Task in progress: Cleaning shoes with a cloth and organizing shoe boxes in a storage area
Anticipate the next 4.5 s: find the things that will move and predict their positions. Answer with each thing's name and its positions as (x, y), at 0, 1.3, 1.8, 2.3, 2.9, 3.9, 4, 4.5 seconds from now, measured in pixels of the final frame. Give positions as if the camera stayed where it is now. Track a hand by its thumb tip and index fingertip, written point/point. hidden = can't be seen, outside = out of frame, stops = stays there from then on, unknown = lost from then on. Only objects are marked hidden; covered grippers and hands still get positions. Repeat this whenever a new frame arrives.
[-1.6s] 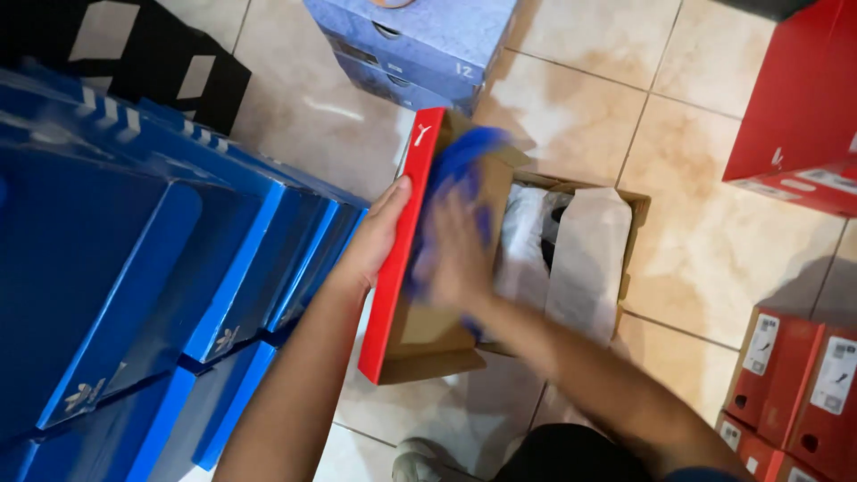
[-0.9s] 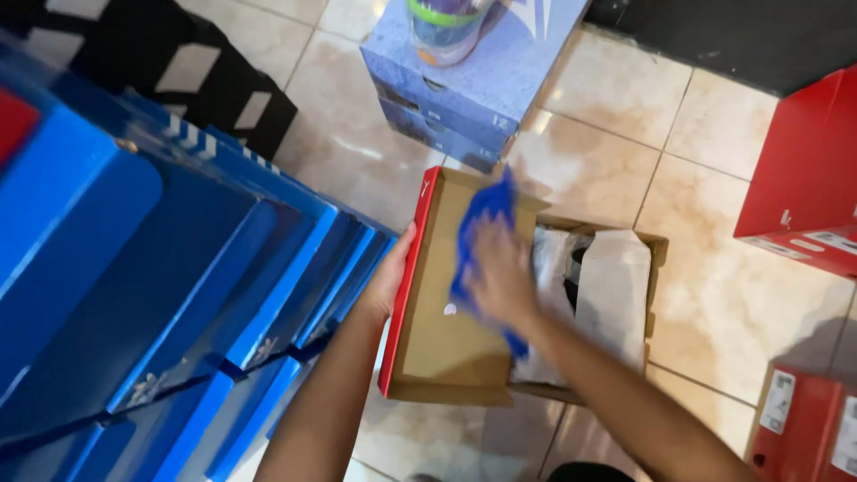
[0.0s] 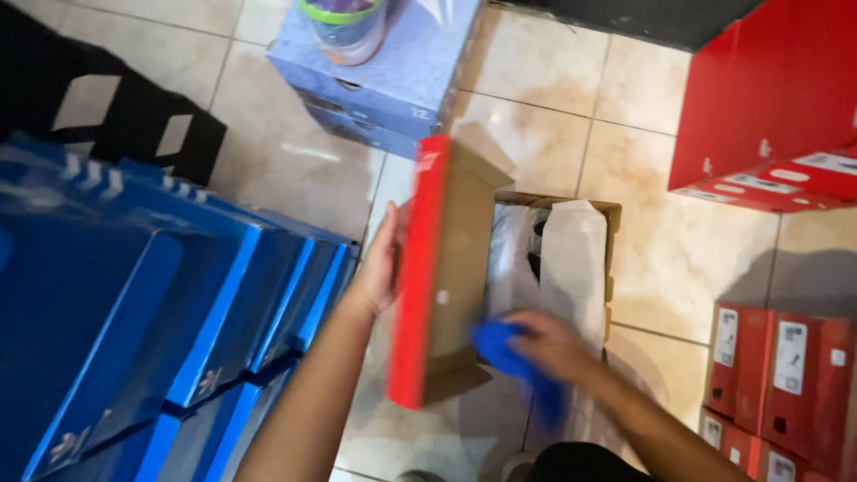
red Puma shoe box: (509, 281) (726, 442) outside outside outside outside outside outside
blue cloth: (516, 359) outside outside outside outside outside outside hidden
right hand: (524, 344)/(510, 328) outside unknown

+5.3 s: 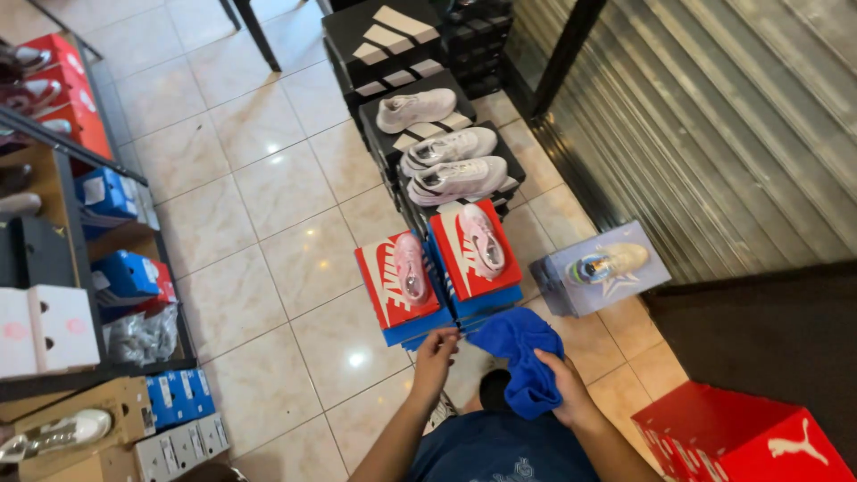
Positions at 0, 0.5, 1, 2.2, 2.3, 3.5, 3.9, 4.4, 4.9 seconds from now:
blue cloth: (522, 356) (492, 303) (448, 292) outside outside outside outside outside (56, 410)
plastic-wrapped pair of black sneakers: hidden hidden hidden outside outside outside outside (136, 410) (97, 424)
left hand: (453, 339)/(457, 333) (410, 300)/(389, 295) (399, 285)/(387, 279) outside outside outside outside (146, 479)/(113, 454) (100, 457)/(75, 418)
right hand: (540, 353)/(528, 351) (501, 298)/(494, 295) (452, 288)/(447, 287) outside outside outside outside outside (43, 413)/(29, 361)

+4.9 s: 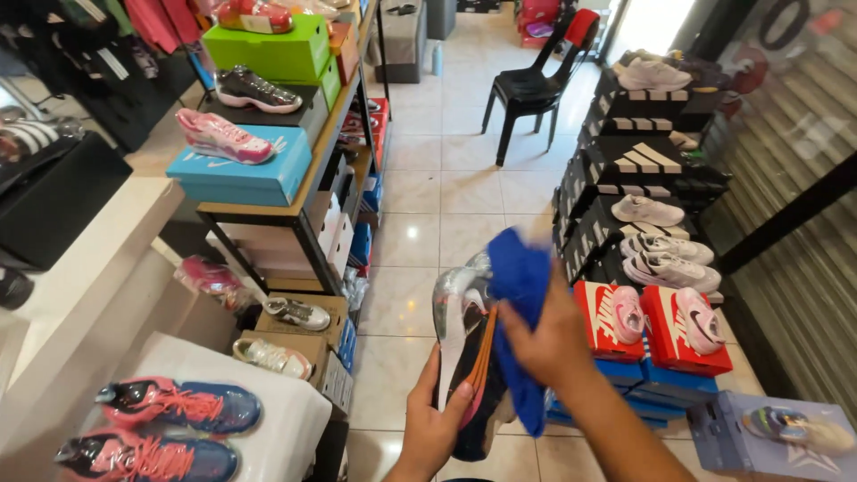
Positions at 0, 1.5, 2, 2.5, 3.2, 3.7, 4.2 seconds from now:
blue cloth: (520, 308) (446, 333) (507, 360) (528, 297) (552, 286) (527, 277) (451, 317)
plastic-wrapped pair of black sneakers: (471, 355) (483, 295) (456, 322) (470, 332) (474, 318) (469, 329) (491, 280)
left hand: (468, 389)/(446, 342) (446, 349)/(441, 311) (412, 341)/(415, 309) (449, 351)/(445, 306) (444, 337)/(444, 297) (447, 354)/(439, 310) (443, 347)/(433, 305)
right hand: (504, 307)/(530, 253) (433, 393)/(428, 330) (482, 374)/(509, 335) (511, 304)/(559, 245) (542, 278)/(542, 263) (523, 261)/(527, 224) (429, 358)/(426, 308)

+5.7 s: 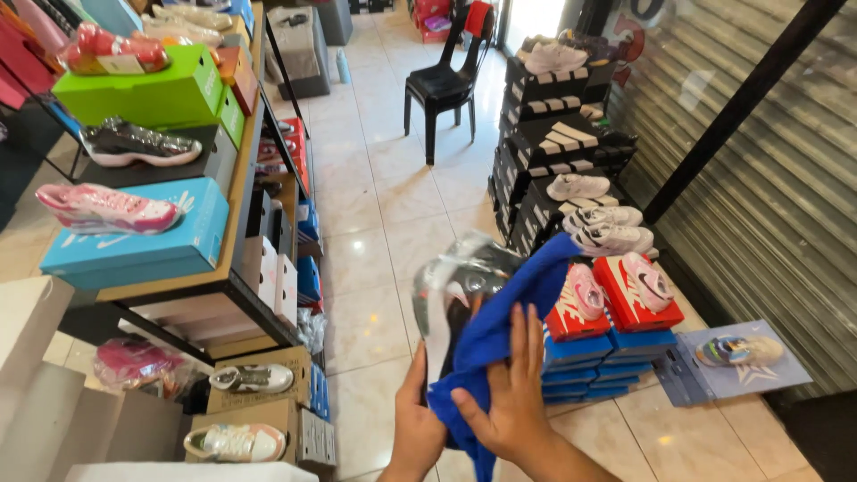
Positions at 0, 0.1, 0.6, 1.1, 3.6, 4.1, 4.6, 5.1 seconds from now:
blue cloth: (498, 341) (491, 314) (603, 389) (633, 389) (465, 322) (413, 281) (485, 346) (685, 443)
plastic-wrapped pair of black sneakers: (466, 315) (457, 320) (492, 374) (533, 356) hidden hidden hidden (688, 348)
left hand: (452, 393)/(426, 339) (453, 393)/(431, 342) (418, 387)/(427, 351) (473, 341)/(464, 308) unknown
right hand: (455, 393)/(481, 328) (450, 377)/(451, 322) (580, 338)/(579, 302) (565, 417)/(559, 393) (455, 311)/(462, 270) (393, 293)/(396, 254) (479, 345)/(487, 318) (716, 392)/(694, 375)

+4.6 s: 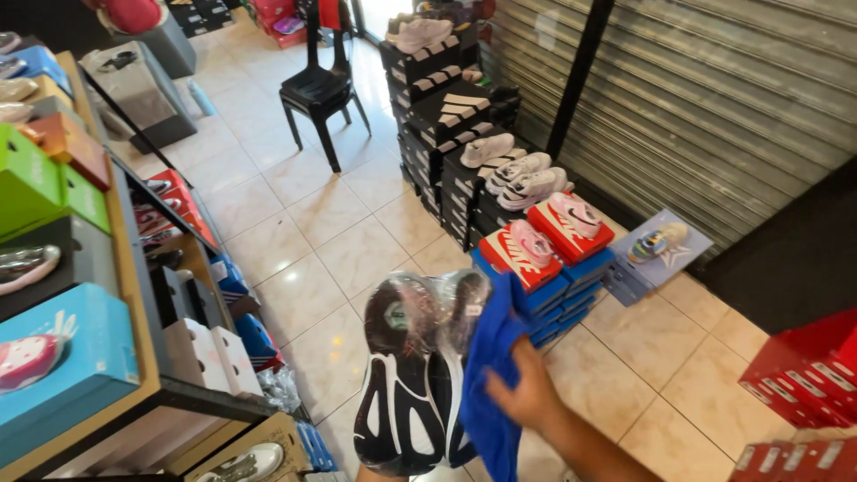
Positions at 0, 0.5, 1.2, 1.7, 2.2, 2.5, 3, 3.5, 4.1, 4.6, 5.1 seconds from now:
blue cloth: (495, 375) (688, 389) outside outside outside outside outside (743, 311) (662, 298) (545, 283) (537, 279)
plastic-wrapped pair of black sneakers: hidden (636, 320) (825, 395) (836, 384) outside outside outside stops
small pink Nike sneaker: (530, 245) (530, 245) (530, 245) (530, 245) (530, 245) (530, 245) (530, 245) (530, 245) (530, 245) (520, 260) (512, 250)
right hand: (489, 376)/(487, 345) (697, 334)/(672, 322) outside outside outside outside outside (755, 314)/(736, 301) (661, 285)/(647, 285) (536, 271)/(537, 271) (527, 268)/(530, 268)

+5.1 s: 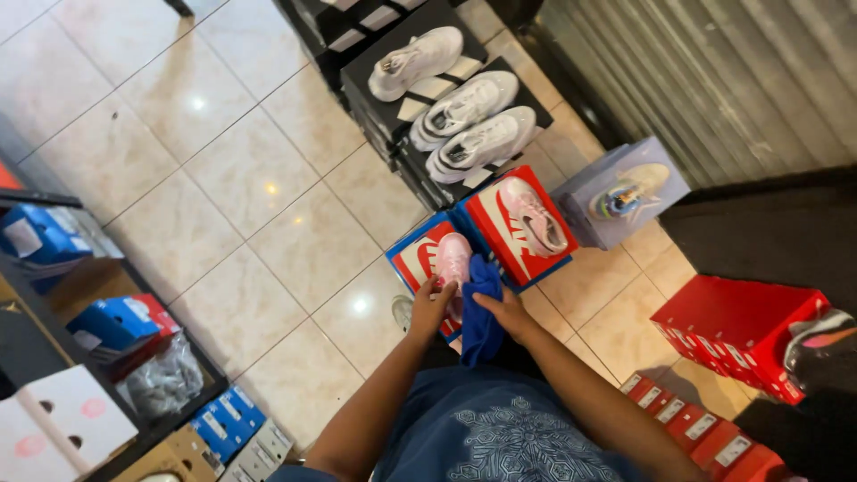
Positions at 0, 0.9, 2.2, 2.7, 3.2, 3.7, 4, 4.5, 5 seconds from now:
blue cloth: (481, 311) (581, 260) (694, 418) (721, 446) (772, 273) outside (839, 354) (813, 318) (852, 347)
small pink Nike sneaker: (453, 270) (518, 282) (518, 282) (518, 282) (518, 282) (518, 282) (518, 282) (518, 282) hidden
small pink Nike sneaker: (532, 217) (538, 227) (629, 446) (685, 424) (773, 356) (850, 374) (826, 369) (803, 389) (827, 372)
left hand: (454, 281)/(437, 278) (555, 240)/(539, 245) (610, 447)/(593, 383) outside/(709, 431) outside outside outside outside outside
right hand: (470, 297)/(477, 280) (580, 246)/(580, 236) (683, 466)/(666, 404) (712, 446)/(718, 383) (765, 309)/(764, 280) outside (836, 368)/(818, 327) (825, 323)/(790, 298) (846, 350)/(830, 306)

